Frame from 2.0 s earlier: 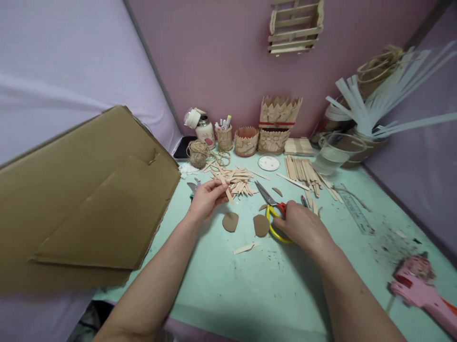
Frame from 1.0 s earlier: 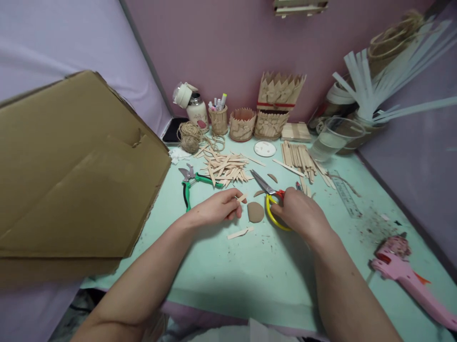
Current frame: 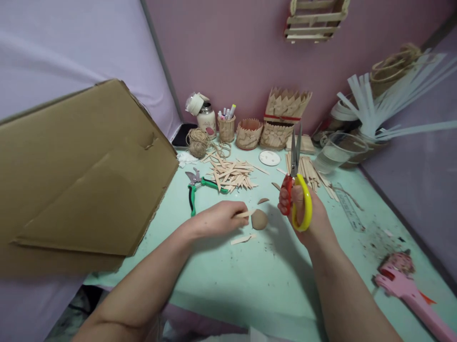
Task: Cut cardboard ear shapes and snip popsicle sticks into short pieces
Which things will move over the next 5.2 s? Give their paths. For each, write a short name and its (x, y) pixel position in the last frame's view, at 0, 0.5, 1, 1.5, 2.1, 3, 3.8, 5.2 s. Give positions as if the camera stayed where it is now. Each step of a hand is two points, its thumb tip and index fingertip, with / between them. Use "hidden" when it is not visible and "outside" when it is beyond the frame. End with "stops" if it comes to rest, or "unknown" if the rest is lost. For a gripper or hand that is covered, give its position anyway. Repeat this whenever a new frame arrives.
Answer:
yellow and red scissors: (295, 181) (294, 181) (294, 179) (293, 183) (292, 185) hidden (254, 215) (303, 302)
long popsicle stick piece: (243, 215) (244, 203) (239, 199) stops
short popsicle stick piece: (241, 239) (241, 239) (241, 239) (241, 239) (246, 232) (222, 180) (221, 184) (266, 237)
thin popsicle stick piece: hidden hidden hidden (262, 202) (263, 212) (233, 186) (231, 189) (259, 256)
left hand: (247, 219)/(244, 223) (244, 204)/(245, 207) (240, 181)/(240, 183) (260, 206)/(256, 209) (238, 227)/(239, 231) (239, 187)/(237, 184) (233, 195)/(234, 192) (275, 263)/(280, 261)
right hand: (291, 182)/(284, 186) (284, 183)/(286, 186) (282, 183)/(287, 185) (273, 188)/(282, 191) (270, 191)/(285, 190) unknown

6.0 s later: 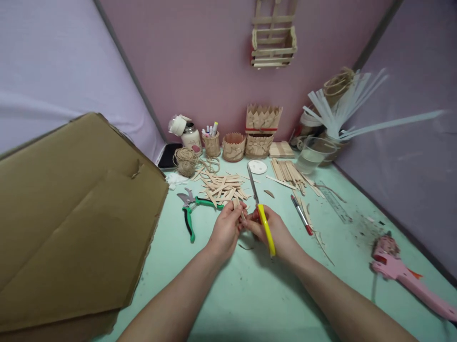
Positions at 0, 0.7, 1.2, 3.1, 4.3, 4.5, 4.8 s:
yellow and red scissors: (260, 209) (272, 209) (270, 210) (276, 216) (274, 207) (273, 208) (277, 206)
short popsicle stick piece: (236, 204) (246, 212) (248, 218) (256, 218) (250, 226) (254, 228) (258, 231)
thin popsicle stick piece: (243, 215) (251, 220) (250, 221) (257, 216) (251, 228) (256, 231) (259, 234)
left hand: (246, 204)/(246, 207) (241, 203)/(255, 206) (249, 207)/(258, 211) (250, 218)/(251, 207) (257, 238)/(254, 215) (259, 242)/(256, 218) (263, 243)/(260, 224)
right hand: (240, 221)/(253, 218) (252, 220)/(263, 219) (249, 223)/(260, 218) (260, 215)/(269, 215) (255, 216)/(264, 214) (251, 221)/(262, 216) (254, 218)/(268, 215)

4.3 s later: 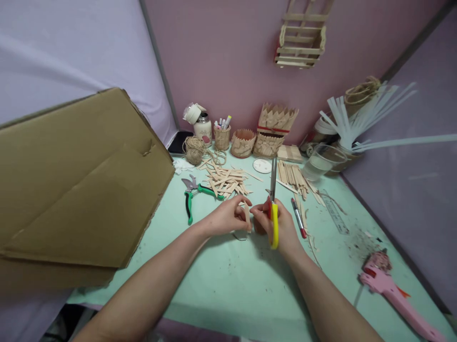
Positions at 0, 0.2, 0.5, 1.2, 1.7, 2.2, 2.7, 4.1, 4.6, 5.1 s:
yellow and red scissors: (273, 204) (272, 204) (276, 204) (280, 205) (285, 207) (285, 206) (271, 214) outside (336, 301) (299, 192)
short popsicle stick piece: (247, 218) (250, 221) (254, 224) (251, 228) (254, 213) (257, 214) (241, 195) (274, 285) (287, 265) (237, 200)
thin popsicle stick piece: (248, 220) (252, 224) (255, 226) (251, 230) (249, 219) (248, 206) (246, 193) (280, 287) (295, 270) (242, 201)
left hand: (252, 229)/(253, 209) (253, 234)/(254, 212) (256, 235)/(257, 218) (264, 219)/(254, 209) (261, 217)/(256, 208) (262, 217)/(262, 217) (244, 196)/(242, 203) (301, 293)/(290, 295) (297, 268)/(291, 272) (245, 202)/(243, 199)
right hand: (253, 209)/(262, 210) (249, 213)/(260, 211) (252, 211)/(265, 211) (256, 208)/(269, 211) (258, 207)/(272, 211) (260, 207)/(275, 210) (255, 222)/(264, 224) (300, 327)/outside (321, 292)/(323, 329) (289, 186)/(284, 202)

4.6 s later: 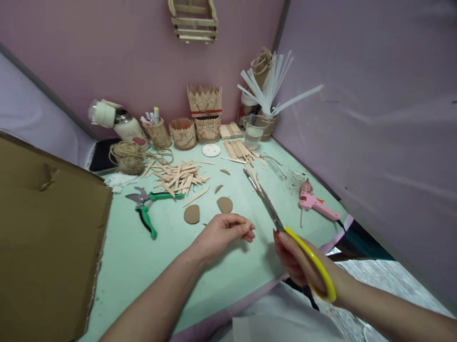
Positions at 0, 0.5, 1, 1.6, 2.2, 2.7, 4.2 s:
yellow and red scissors: (286, 233) (240, 164) (244, 170) (242, 172) (242, 174) (242, 173) (234, 183)
short popsicle stick piece: (249, 227) (193, 194) hidden hidden hidden (200, 195) (204, 199)
thin popsicle stick piece: (251, 229) (197, 193) (213, 197) (209, 200) stops
pointed popsicle stick piece: hidden hidden hidden hidden (166, 188) (220, 188) (219, 208)
left hand: (255, 226)/(254, 231) (201, 192)/(200, 190) (214, 196)/(215, 200) (158, 184)/(162, 186) (166, 193)/(166, 199) (218, 193)/(213, 195) (220, 196)/(224, 198)
right hand: (275, 232)/(285, 257) (230, 162)/(233, 178) (234, 168)/(236, 183) (232, 171)/(238, 187) (233, 173)/(237, 188) (221, 184)/(231, 184) (214, 199)/(226, 196)

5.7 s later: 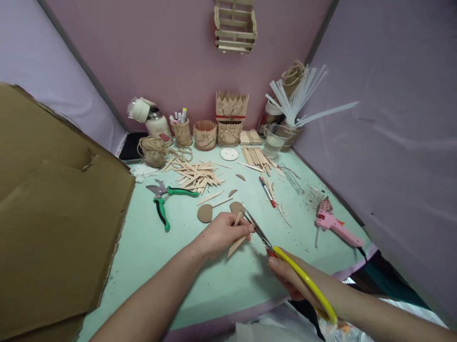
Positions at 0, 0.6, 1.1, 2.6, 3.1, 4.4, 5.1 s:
yellow and red scissors: (277, 253) (285, 272) (256, 199) (247, 197) (250, 193) (249, 197) (245, 197)
short popsicle stick piece: (238, 219) (246, 230) (212, 197) (234, 229) (232, 228) (227, 203) (226, 204)
pointed popsicle stick piece: (237, 245) (243, 258) (232, 207) (236, 226) (236, 221) (229, 206) (228, 207)
left hand: (259, 226)/(251, 238) (269, 241)/(260, 248) (230, 194)/(228, 197) (241, 213)/(251, 227) (243, 214)/(245, 221) (228, 195)/(229, 199) (228, 194)/(227, 199)
right hand: (267, 255)/(281, 277) (272, 274)/(288, 296) (239, 205)/(244, 215) (242, 212)/(244, 205) (240, 210)/(246, 203) (230, 208)/(236, 194) (228, 210)/(234, 195)

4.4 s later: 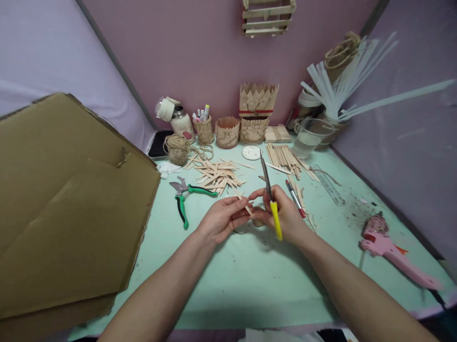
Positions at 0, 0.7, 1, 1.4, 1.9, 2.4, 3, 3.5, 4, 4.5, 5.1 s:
yellow and red scissors: (273, 203) (268, 204) (275, 196) (271, 198) (274, 195) (275, 193) (274, 194) (294, 236) (323, 296) (331, 299) (342, 303)
short popsicle stick piece: (247, 208) (246, 209) (247, 201) (246, 208) (246, 219) (249, 208) (247, 203) (270, 255) (270, 265) (271, 273) (276, 269)
pointed popsicle stick piece: (249, 211) (247, 212) (249, 202) (249, 208) (248, 217) (251, 208) (250, 201) (273, 254) (274, 262) (274, 272) (279, 268)
left hand: (249, 199)/(249, 203) (249, 199)/(247, 204) (244, 204)/(248, 204) (249, 206)/(248, 209) (251, 207)/(255, 213) (252, 213)/(253, 206) (255, 206)/(251, 209) (292, 251)/(283, 251) (298, 264)/(285, 262) (302, 275)/(289, 274) (301, 269)/(289, 267)
right hand: (250, 214)/(257, 198) (248, 216)/(255, 199) (249, 205)/(264, 199) (250, 202)/(265, 200) (253, 208)/(266, 205) (254, 205)/(267, 201) (258, 204)/(266, 206) unknown

